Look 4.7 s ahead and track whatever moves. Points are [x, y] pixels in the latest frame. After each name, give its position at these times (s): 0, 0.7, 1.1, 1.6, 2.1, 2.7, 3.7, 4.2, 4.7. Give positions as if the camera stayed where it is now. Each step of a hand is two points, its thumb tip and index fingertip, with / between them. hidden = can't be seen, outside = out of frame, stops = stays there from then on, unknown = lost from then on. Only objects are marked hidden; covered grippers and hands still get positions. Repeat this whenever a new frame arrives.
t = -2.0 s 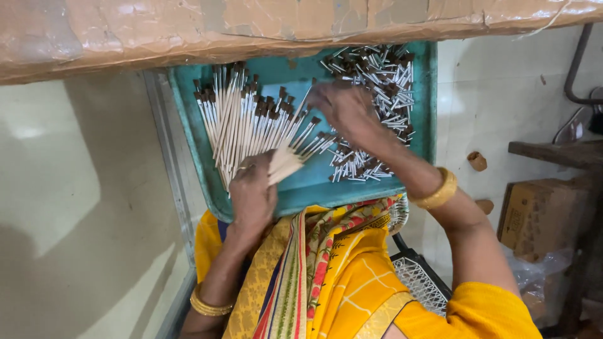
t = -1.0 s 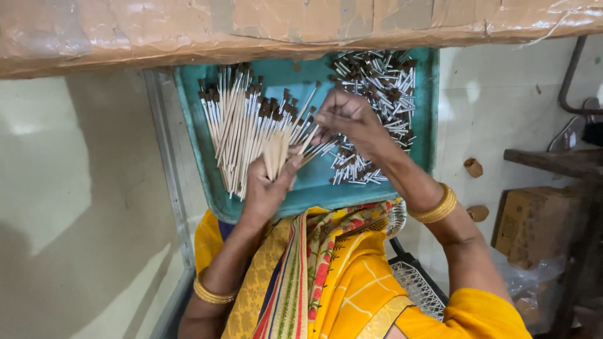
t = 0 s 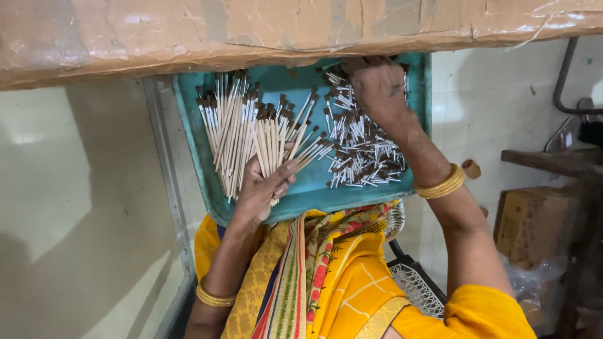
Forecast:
bunch of wooden brush handles: [269, 153] [275, 155] [291, 158] [266, 163] [279, 159] [290, 165] [278, 158] [256, 161] [270, 157]
left hand: [293, 165]/[293, 148] [295, 164]/[302, 151] [301, 167]/[303, 154] [272, 174]/[278, 167] [294, 168]/[303, 153] [282, 171]/[284, 154] [301, 164]/[306, 152] [264, 175]/[271, 168] [289, 167]/[298, 154]
right hand: [351, 71]/[343, 55] [330, 109]/[328, 110] [322, 124]/[322, 128] [350, 89]/[350, 79] [335, 112]/[332, 111] [317, 117]/[317, 116] [324, 117]/[327, 119] [327, 93]/[330, 69] [323, 115]/[324, 116]

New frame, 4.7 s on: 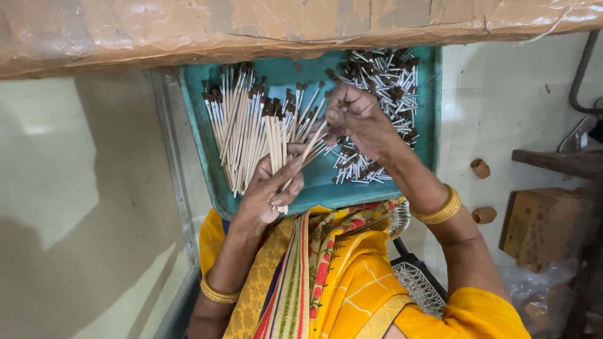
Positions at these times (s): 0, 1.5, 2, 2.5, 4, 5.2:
bunch of wooden brush handles: [277, 153] [282, 153] [302, 160] [269, 158] [274, 155] [291, 157]
left hand: [296, 163]/[305, 150] [303, 165]/[305, 149] [300, 171]/[307, 157] [276, 168]/[283, 156] [278, 170]/[285, 161] [314, 162]/[319, 151]
right hand: [331, 111]/[332, 112] [343, 110]/[341, 110] [329, 127]/[332, 129] [351, 78]/[359, 70] [351, 99]/[348, 96] [345, 111]/[346, 115]

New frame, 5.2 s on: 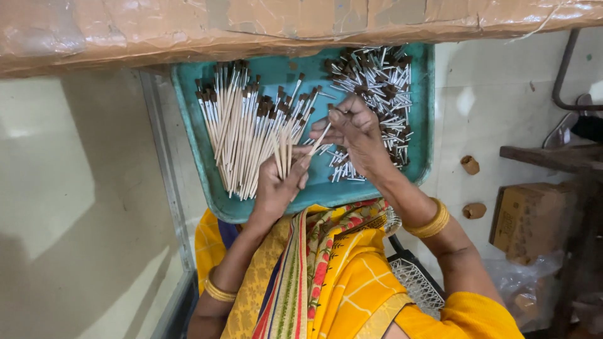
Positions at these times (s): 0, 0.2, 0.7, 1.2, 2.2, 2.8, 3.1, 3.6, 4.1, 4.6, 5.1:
bunch of wooden brush handles: [284, 158] [283, 155] [273, 152] [283, 156] [260, 154] [283, 154] [292, 158] [268, 156] [289, 155] [294, 153] [257, 153]
left hand: [307, 162]/[312, 151] [282, 160]/[281, 148] [288, 162]/[295, 149] [301, 166]/[308, 154] [268, 165]/[274, 153] [298, 163]/[304, 148] [305, 167]/[310, 152] [273, 164]/[279, 152] [293, 161]/[299, 144] [308, 159]/[312, 149] [261, 167]/[265, 153]
right hand: [337, 111]/[338, 115] [325, 109]/[323, 112] [327, 100]/[328, 96] [338, 113]/[340, 114] [336, 98]/[336, 88] [338, 107]/[340, 111] [330, 121]/[333, 123] [352, 97]/[348, 86] [335, 101]/[335, 98] [328, 119]/[332, 118] [331, 75]/[330, 58]

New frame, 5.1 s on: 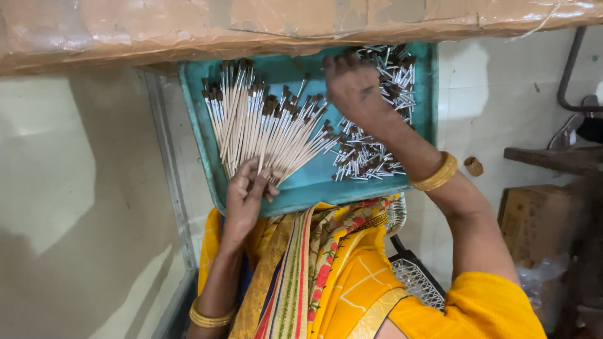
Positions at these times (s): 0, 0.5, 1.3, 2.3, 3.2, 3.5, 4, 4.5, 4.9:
bunch of wooden brush handles: [262, 158] [300, 168] [306, 183] [309, 175] [314, 165] [308, 145] hidden hidden hidden
pile of assembled paintbrushes: [261, 124] [261, 124] [261, 124] [261, 124] [261, 124] [261, 124] [261, 124] [274, 133] [284, 121]
brush tip with metal ferrule: hidden [329, 124] [321, 140] [313, 136] [320, 128] [312, 115] hidden hidden hidden
left hand: [266, 172]/[269, 158] [293, 169]/[312, 167] [305, 174]/[324, 190] [310, 163]/[332, 177] [315, 161]/[337, 173] [312, 145]/[328, 148] [261, 135]/[276, 133] [277, 116]/[228, 88] [292, 137]/[275, 106]
right hand: [335, 81]/[334, 65] [334, 114]/[334, 117] [323, 137]/[325, 131] [312, 139]/[320, 138] [320, 130]/[330, 129] [312, 115]/[321, 120] [347, 155]/[332, 151] [297, 138]/[290, 131] [287, 126]/[282, 118]

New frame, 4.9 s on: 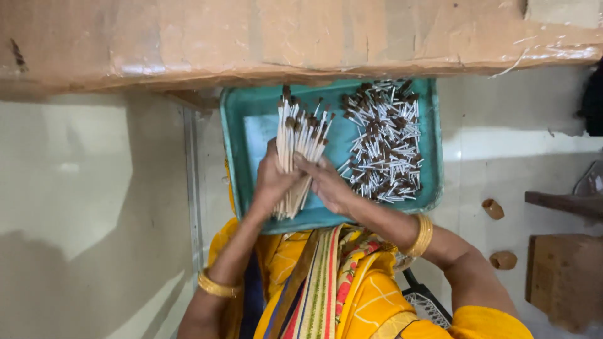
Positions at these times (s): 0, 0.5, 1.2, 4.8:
pile of assembled paintbrushes: [299, 153] [314, 129] outside outside
left hand: [304, 169]/[290, 141] [311, 153]/[296, 126] outside unknown
right hand: [300, 158]/[295, 152] [311, 156]/[308, 138] outside unknown

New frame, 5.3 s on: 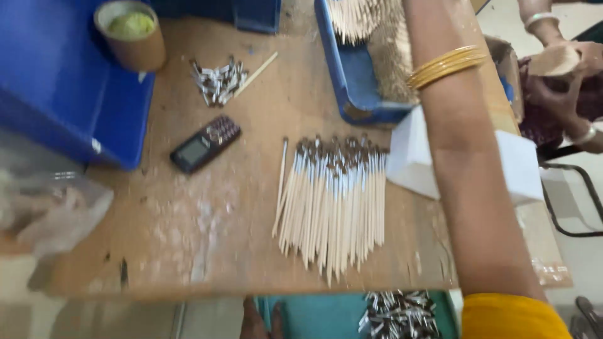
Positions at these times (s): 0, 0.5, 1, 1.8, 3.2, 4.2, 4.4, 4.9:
pile of assembled paintbrushes: [333, 202] [333, 202] [333, 202] [302, 205] [356, 251] stops
thick bundle of wooden sticks: hidden [482, 211] [468, 224] [476, 246] [469, 250] [550, 262] [514, 266] [516, 269]
white cardboard box: [462, 162] [462, 162] [462, 162] [462, 162] [462, 162] [462, 162] [462, 162] [503, 195]

